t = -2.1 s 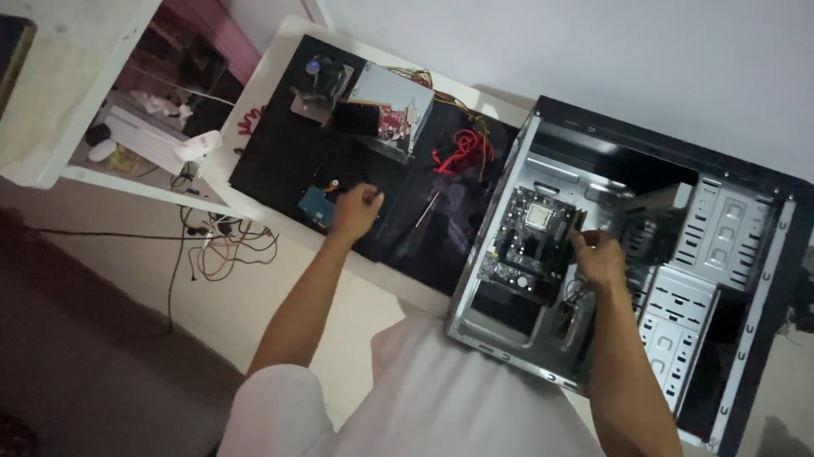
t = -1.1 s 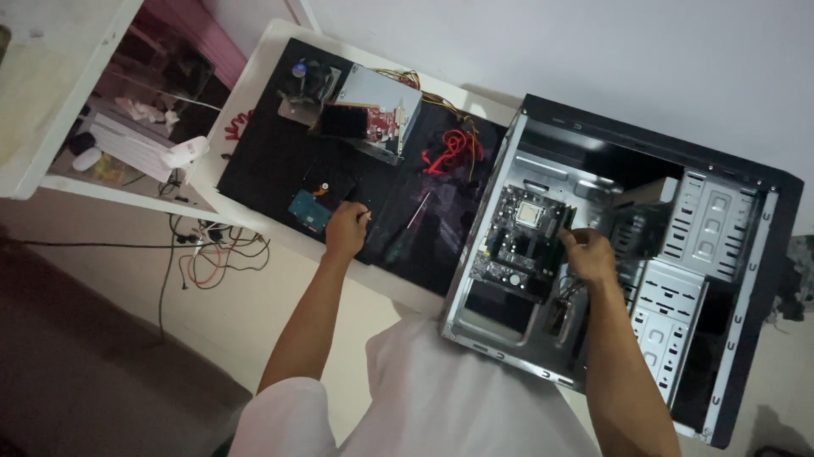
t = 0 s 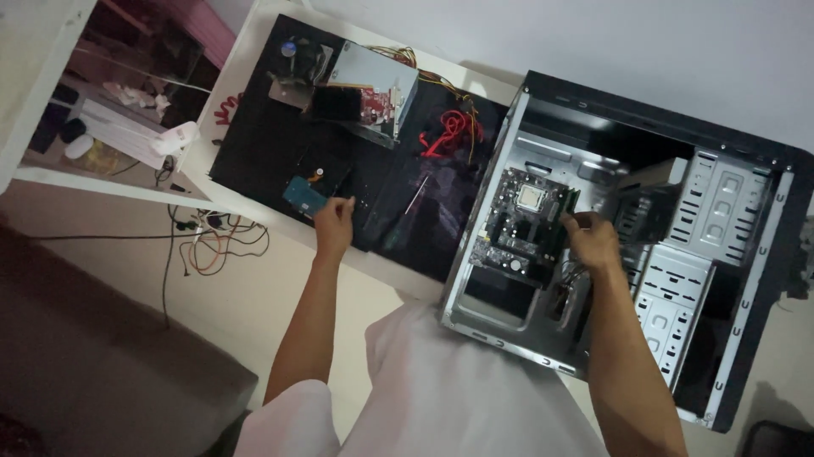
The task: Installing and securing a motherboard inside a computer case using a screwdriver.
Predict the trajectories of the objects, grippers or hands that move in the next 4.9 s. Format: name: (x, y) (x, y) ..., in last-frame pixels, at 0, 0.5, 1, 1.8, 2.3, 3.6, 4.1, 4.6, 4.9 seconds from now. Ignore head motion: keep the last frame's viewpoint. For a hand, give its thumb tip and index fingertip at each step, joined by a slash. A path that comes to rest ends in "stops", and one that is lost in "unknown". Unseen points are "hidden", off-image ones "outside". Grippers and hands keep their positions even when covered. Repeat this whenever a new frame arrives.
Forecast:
screwdriver with dark handle: (406, 213) (406, 213) (406, 213) (416, 189) (555, 262) (650, 220) stops
left hand: (348, 197)/(350, 205) (359, 203)/(355, 200) (364, 201)/(361, 198) (422, 206)/(410, 199) (540, 275)/(531, 250) (354, 197)/(355, 195) (365, 201)/(365, 197) (368, 204)/(368, 201) (367, 194)/(367, 197)
right hand: (562, 219)/(571, 220) (566, 217)/(575, 217) (532, 226)/(540, 218) (547, 202)/(561, 183) (539, 221)/(549, 201) (630, 204)/(594, 210) stops

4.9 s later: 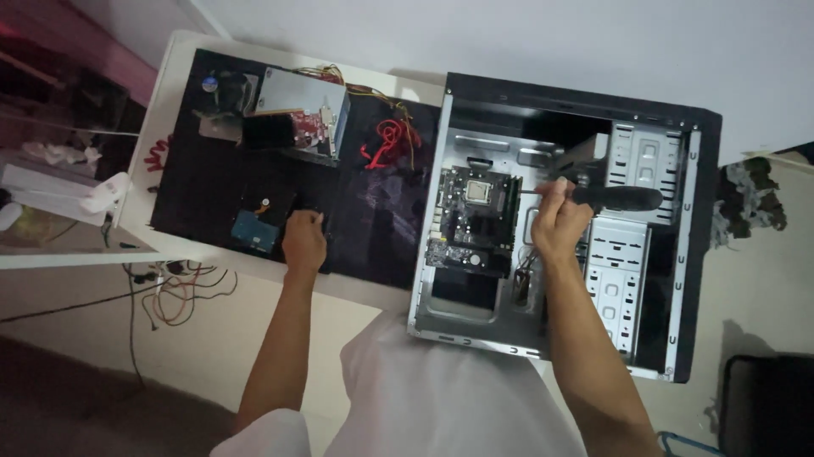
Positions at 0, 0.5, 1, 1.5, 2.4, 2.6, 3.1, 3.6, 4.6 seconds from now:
screwdriver with dark handle: (581, 196) (579, 194) (577, 193) (578, 193) (579, 193) (578, 194) (579, 200) (585, 287) (574, 288)
small metal screw: hidden hidden hidden hidden hidden hidden (352, 209) (479, 256) (483, 248)
left hand: (316, 215)/(317, 218) (312, 219)/(312, 215) (307, 220)/(311, 217) (304, 215)/(311, 212) (315, 216)/(316, 214) (314, 221)/(314, 214) (349, 208)/(352, 207) (475, 249)/(479, 251) (478, 242)/(487, 244)
right hand: (559, 185)/(533, 194) (558, 184)/(529, 194) (557, 182)/(531, 193) (556, 182)/(528, 194) (558, 183)/(530, 192) (558, 182)/(531, 191) (556, 187)/(520, 197) (553, 269)/(514, 267) (537, 263)/(510, 263)

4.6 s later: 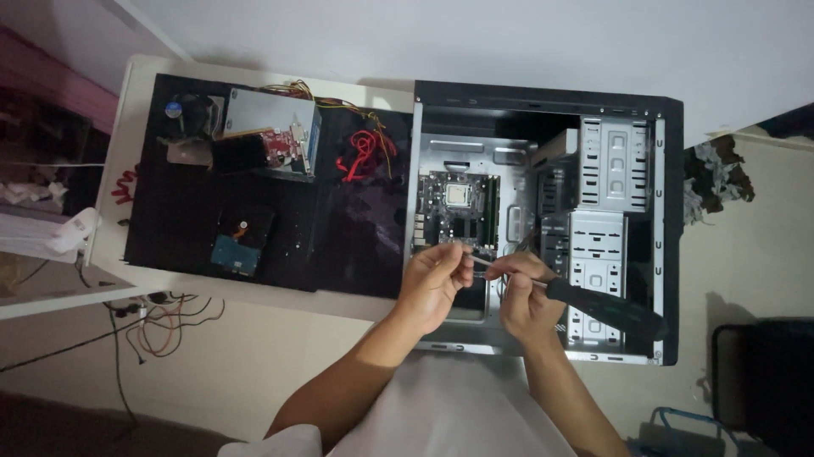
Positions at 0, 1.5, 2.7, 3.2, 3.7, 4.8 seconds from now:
screwdriver with dark handle: (557, 288) (560, 265) (605, 230) (610, 188) (543, 164) (529, 168)
small metal screw: (466, 254) (471, 251) (518, 200) (540, 176) hidden hidden
left hand: (460, 249)/(469, 249) (467, 249)/(470, 243) (427, 182)/(453, 180) (507, 235)/(493, 223) (514, 245)/(496, 199) (509, 243)/(485, 198)
right hand: (519, 268)/(493, 268) (594, 269)/(577, 258) (665, 239)/(642, 235) (653, 179)/(644, 183) (544, 146)/(553, 154) (522, 161)/(538, 157)

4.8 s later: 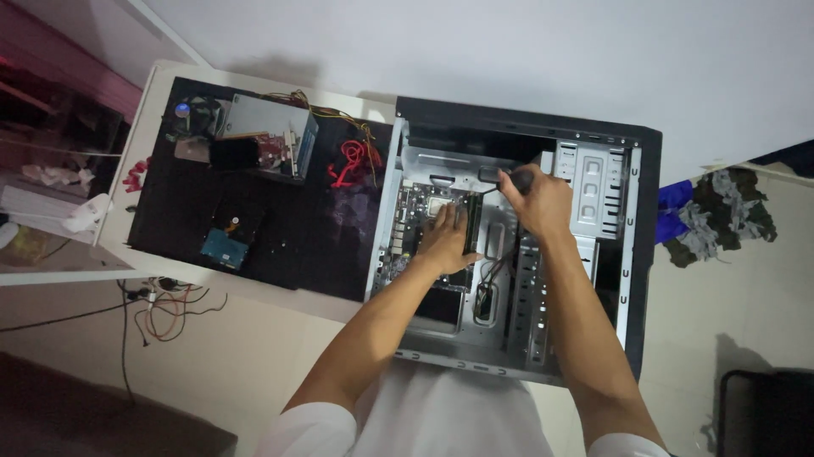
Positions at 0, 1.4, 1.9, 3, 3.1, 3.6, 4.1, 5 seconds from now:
screwdriver with dark handle: (505, 185) (504, 184) (503, 182) (501, 181) (497, 180) (485, 179) (486, 175) (494, 173)
right hand: (497, 178)/(515, 176) (495, 179)/(515, 178) (494, 179)/(514, 178) (495, 183)/(513, 168) (492, 184)/(509, 168) (484, 183)/(486, 165) (476, 174)/(491, 161) (489, 175)/(501, 151)

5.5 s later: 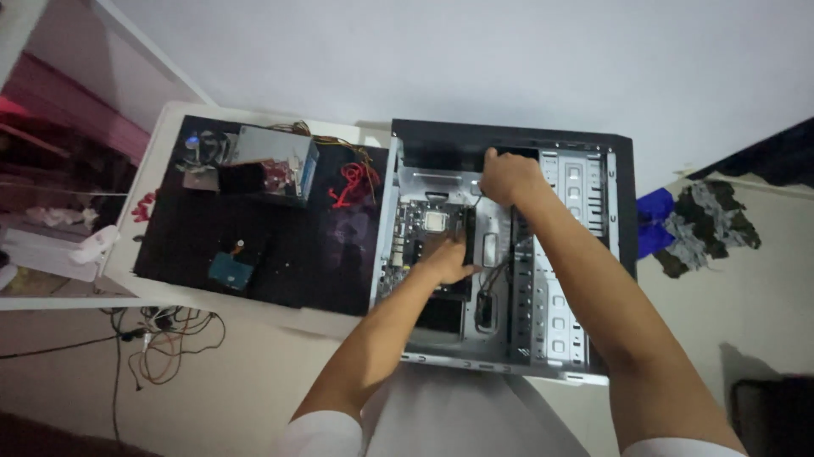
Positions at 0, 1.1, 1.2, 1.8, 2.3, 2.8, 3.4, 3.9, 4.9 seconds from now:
left hand: (481, 268)/(464, 233) (484, 269)/(466, 239) (485, 271)/(466, 236) (482, 270)/(464, 232) (474, 280)/(463, 229) (459, 284)/(463, 231) (465, 275)/(461, 243) (469, 275)/(462, 242) (478, 273)/(463, 242)

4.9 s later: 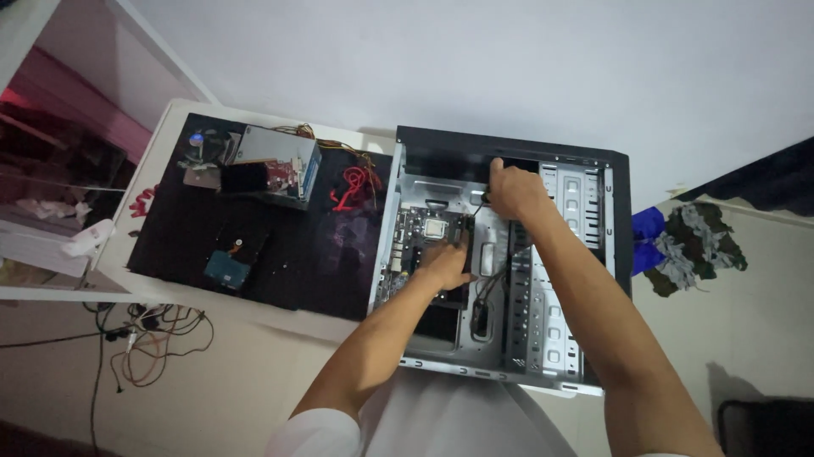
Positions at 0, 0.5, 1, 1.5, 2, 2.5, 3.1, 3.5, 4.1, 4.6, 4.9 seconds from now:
left hand: (477, 280)/(463, 249) (477, 278)/(466, 243) (476, 277)/(464, 243) (478, 275)/(466, 243) (476, 278)/(466, 236) (478, 278)/(467, 241) (479, 280)/(469, 248) (479, 277)/(469, 241) (485, 275)/(474, 241) (480, 274)/(469, 232) (480, 278)/(476, 236)
right hand: (493, 193)/(500, 178) (492, 197)/(499, 178) (488, 195)/(495, 174) (492, 202)/(500, 180) (493, 198)/(503, 181) (488, 195)/(494, 172) (482, 180)/(482, 172) (486, 195)/(495, 176) (491, 193)/(499, 176) (493, 192)/(501, 175) (498, 196)/(506, 175)

